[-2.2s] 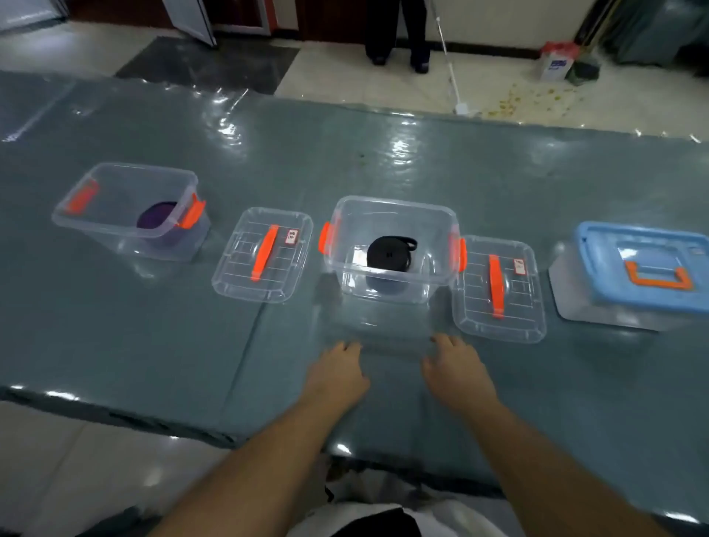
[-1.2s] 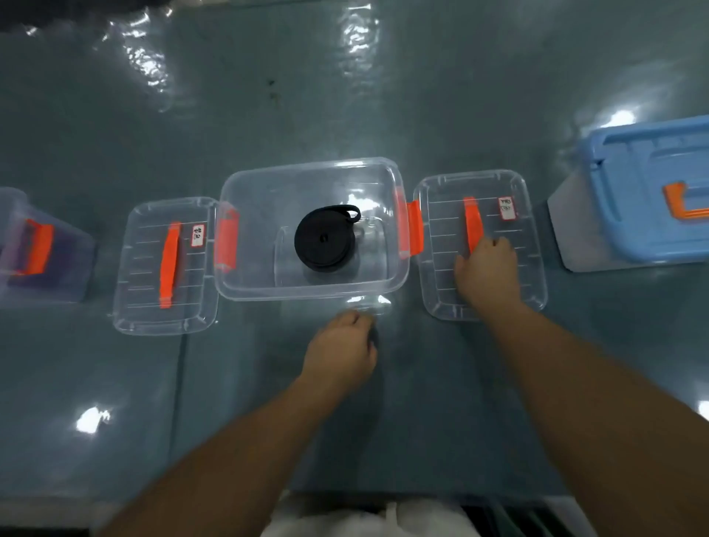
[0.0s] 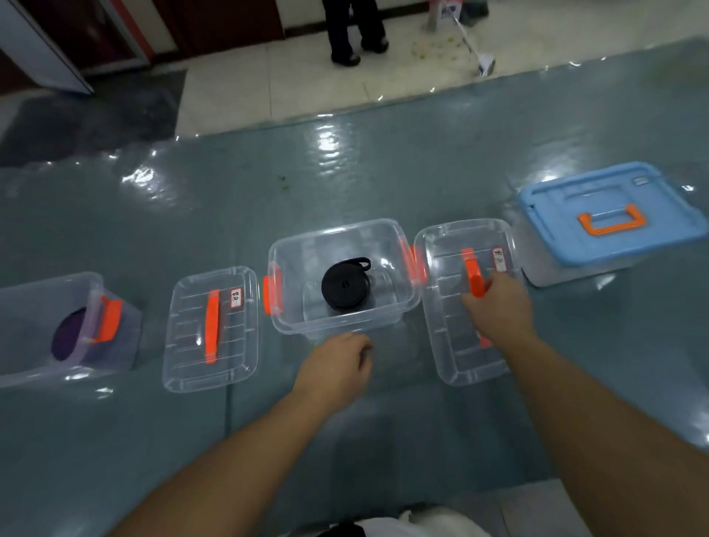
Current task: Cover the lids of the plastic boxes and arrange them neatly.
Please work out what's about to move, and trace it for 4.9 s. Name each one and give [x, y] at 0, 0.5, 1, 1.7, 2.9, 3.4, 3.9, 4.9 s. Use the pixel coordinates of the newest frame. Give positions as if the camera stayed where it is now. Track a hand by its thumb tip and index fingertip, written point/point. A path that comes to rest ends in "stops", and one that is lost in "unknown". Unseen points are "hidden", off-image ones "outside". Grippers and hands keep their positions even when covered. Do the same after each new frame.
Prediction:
clear lid with orange handle: [474, 300] [367, 272] [345, 275] [346, 274] [348, 275] [348, 274] [348, 275] [353, 264]
left hand: [366, 350]/[371, 347] [276, 317]/[280, 310] [276, 305]/[269, 294] [274, 294]/[272, 283] [278, 289]/[269, 282] [275, 284]/[281, 283] [276, 283]/[279, 280] [261, 396]/[257, 359]
right hand: [465, 294]/[477, 301] [360, 274]/[363, 258] [340, 272]/[331, 263] [401, 254]/[422, 252] [397, 256]/[403, 261] [399, 256]/[408, 258] [406, 257]/[403, 262] [361, 399]/[357, 376]

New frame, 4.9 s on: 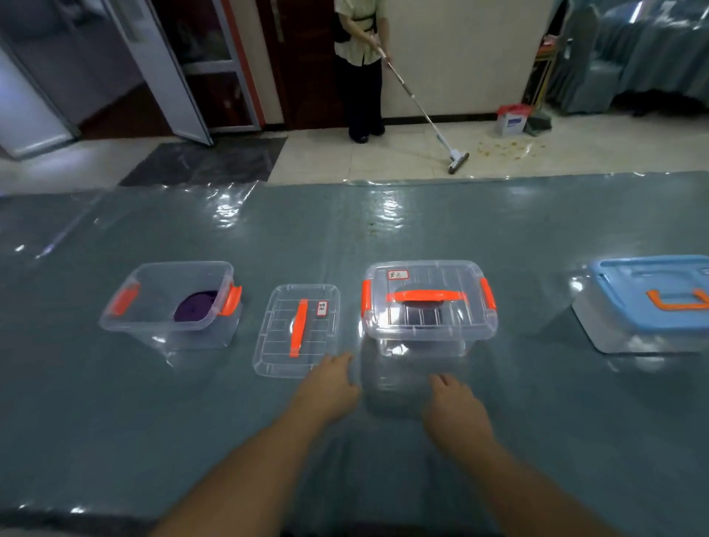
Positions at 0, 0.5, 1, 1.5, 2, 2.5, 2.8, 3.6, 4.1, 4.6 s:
clear lid with orange handle: [298, 329] [298, 329] [298, 329] [298, 329] [298, 329] [298, 329] [299, 330] [255, 304] [181, 294] [165, 296]
left hand: [354, 382]/[351, 353] [272, 458]/[261, 436] [162, 455]/[168, 433] [124, 453]/[137, 436] [166, 389]/[175, 378] [192, 380]/[202, 370] [190, 386]/[197, 381] [146, 369]/[166, 358] [89, 333]/[98, 331] [100, 313]/[104, 313]
right hand: [437, 406]/[432, 388] [359, 458]/[359, 441] [233, 440]/[246, 416] [185, 421]/[204, 399] [254, 369]/[267, 358] [289, 331]/[304, 324] [299, 330]/[309, 324] [251, 305]/[259, 303] [178, 294]/[185, 283] [165, 297]/[166, 286]

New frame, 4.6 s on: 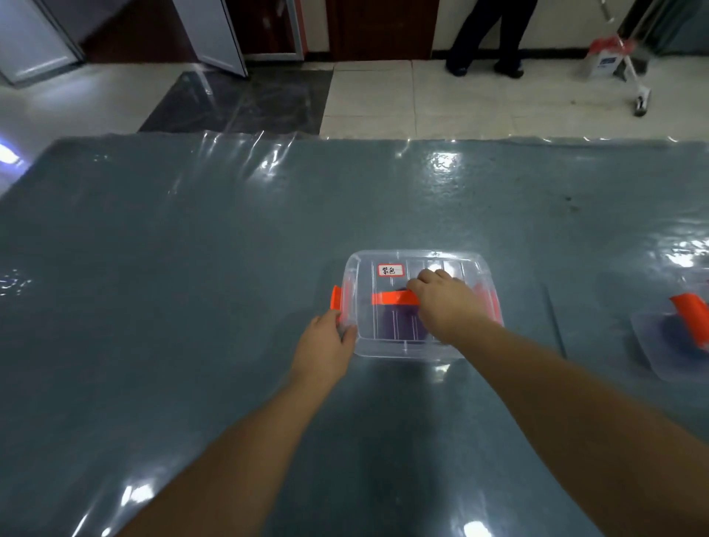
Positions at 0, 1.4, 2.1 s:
left hand: [351, 324]/[342, 320] [348, 310]/[355, 303] [345, 310]/[354, 308]
right hand: [425, 303]/[413, 286] [480, 311]/[487, 310] [488, 309]/[483, 296]

